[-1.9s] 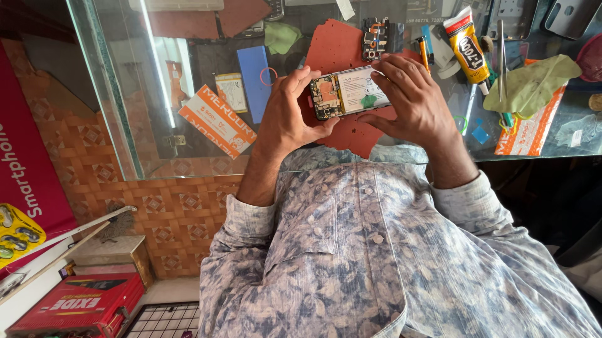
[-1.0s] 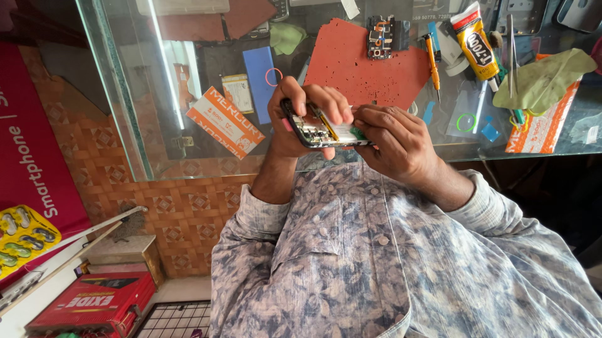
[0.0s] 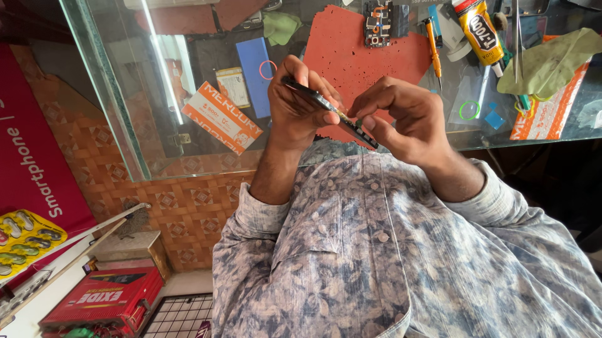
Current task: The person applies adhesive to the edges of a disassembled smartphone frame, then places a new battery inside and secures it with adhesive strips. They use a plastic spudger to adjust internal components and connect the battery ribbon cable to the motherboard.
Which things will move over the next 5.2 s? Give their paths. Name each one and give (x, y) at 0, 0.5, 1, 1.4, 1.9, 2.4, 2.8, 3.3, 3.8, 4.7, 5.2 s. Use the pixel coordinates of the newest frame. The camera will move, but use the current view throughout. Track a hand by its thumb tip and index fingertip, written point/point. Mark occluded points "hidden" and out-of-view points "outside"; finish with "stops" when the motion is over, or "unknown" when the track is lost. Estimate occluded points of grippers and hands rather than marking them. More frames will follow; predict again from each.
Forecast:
opened smartphone with battery: (331, 113) (333, 113) (333, 112) (336, 109) (340, 108) (339, 106) (338, 109) (341, 109) (337, 106) (401, 77) (413, 84)
left hand: (334, 116)/(304, 83) (342, 116)/(310, 81) (344, 117)/(312, 82) (345, 118)/(323, 88) (345, 113)/(321, 88) (348, 117)/(325, 90) (347, 119)/(324, 88) (351, 116)/(325, 90) (348, 116)/(323, 94) (403, 87)/(383, 64) (411, 78)/(386, 58)
right hand: (366, 121)/(363, 117) (362, 124)/(362, 122) (362, 124)/(363, 123) (366, 124)/(365, 125) (364, 122)/(364, 122) (367, 123)/(367, 124) (368, 125)/(368, 125) (371, 123)/(371, 124) (367, 125)/(366, 124) (417, 107)/(417, 106) (411, 113)/(431, 90)

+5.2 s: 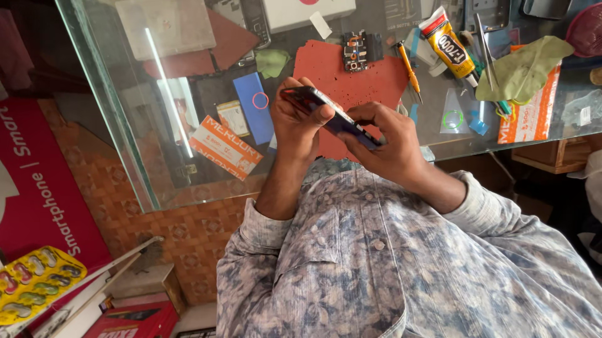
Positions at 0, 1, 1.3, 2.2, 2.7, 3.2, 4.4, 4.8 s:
opened smartphone with battery: (332, 115) (312, 117) (315, 117) (309, 116) stops
black motherboard cover: (361, 51) (361, 51) (320, 60) (281, 126) stops
left hand: (329, 111)/(306, 97) (311, 143)/(300, 126) (312, 144)/(302, 128) (276, 148)/(261, 129) (284, 143)/(277, 125) stops
right hand: (343, 139)/(352, 116) (331, 135)/(324, 118) (327, 82)/(310, 48) (300, 146)/(273, 105) (298, 146)/(281, 116) (305, 138)/(289, 112) (299, 126)/(289, 112) (299, 127)/(289, 112)

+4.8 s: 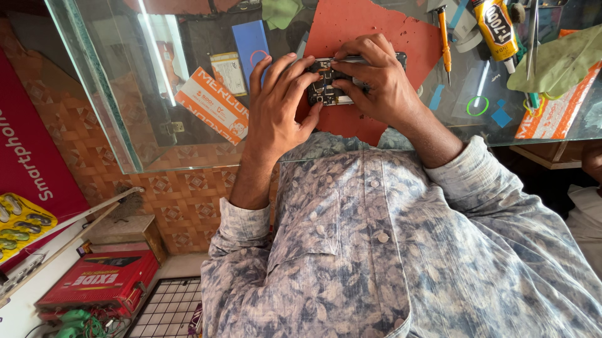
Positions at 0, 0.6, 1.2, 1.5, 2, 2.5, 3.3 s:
left hand: (317, 103)/(314, 74) (318, 102)/(315, 81) (312, 99)/(312, 70) (311, 102)/(305, 64) (308, 100)/(307, 75) (308, 99)/(308, 74) (311, 98)/(306, 66)
right hand: (338, 87)/(333, 66) (348, 72)/(345, 60) (336, 83)/(335, 65) (333, 86)/(331, 64) (330, 92)/(326, 71) (331, 89)/(327, 70) (334, 100)/(324, 67)

